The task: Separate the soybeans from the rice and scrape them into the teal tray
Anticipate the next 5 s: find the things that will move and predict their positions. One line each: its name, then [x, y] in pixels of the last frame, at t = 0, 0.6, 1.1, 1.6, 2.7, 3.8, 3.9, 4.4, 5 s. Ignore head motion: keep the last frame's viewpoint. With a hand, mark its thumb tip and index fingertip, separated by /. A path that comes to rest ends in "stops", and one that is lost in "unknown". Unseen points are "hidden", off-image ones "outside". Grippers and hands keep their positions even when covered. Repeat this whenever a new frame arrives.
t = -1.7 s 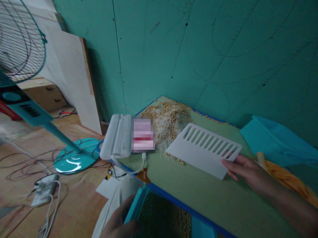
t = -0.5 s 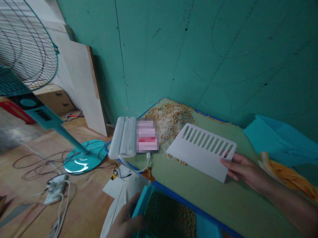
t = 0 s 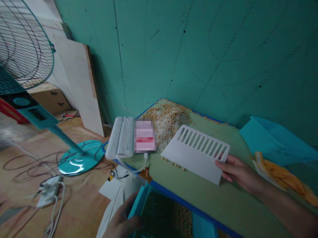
white slotted plastic scraper: [197, 153] [216, 155] [213, 161] [207, 172] [212, 165] [206, 183] [208, 170] [198, 159] [196, 163]
teal tray with beans: [170, 219] [172, 220] [171, 223] [167, 224] [165, 226] [164, 225] [164, 226] [162, 225] [161, 225]
left hand: [140, 216]/[140, 191] [142, 216]/[143, 189] [141, 218]/[142, 190] [139, 217]/[137, 190] [135, 215]/[134, 189] [132, 216]/[131, 191] [133, 217]/[131, 192] [130, 216]/[131, 193] [129, 216]/[131, 193]
right hand: [215, 161]/[212, 165] [234, 164]/[231, 167] [231, 169]/[227, 172] [228, 181]/[223, 184] [230, 176]/[226, 178] [228, 193]/[223, 196] [227, 183]/[222, 185] [214, 167]/[212, 170] [214, 173]/[211, 175]

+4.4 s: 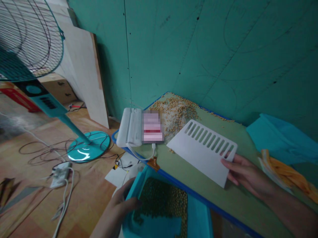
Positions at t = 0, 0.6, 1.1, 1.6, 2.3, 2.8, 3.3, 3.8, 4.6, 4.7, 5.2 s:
white slotted plastic scraper: [205, 151] [202, 155] [200, 165] [211, 161] [203, 164] [198, 155] [199, 146] [204, 126] [206, 131] [198, 133] [159, 127]
teal tray with beans: [167, 207] [167, 207] [167, 208] [166, 209] [166, 207] [165, 206] [165, 205] [165, 205] [166, 208] [166, 209] [159, 214]
right hand: [221, 159]/[218, 162] [221, 164]/[217, 167] [221, 175]/[217, 179] [228, 174]/[227, 183] [223, 170]/[211, 161] [218, 160]/[208, 151] [224, 151]/[208, 143] [214, 138]/[210, 136] [209, 148]/[207, 146] [201, 148]/[199, 149] [155, 144]/[156, 142]

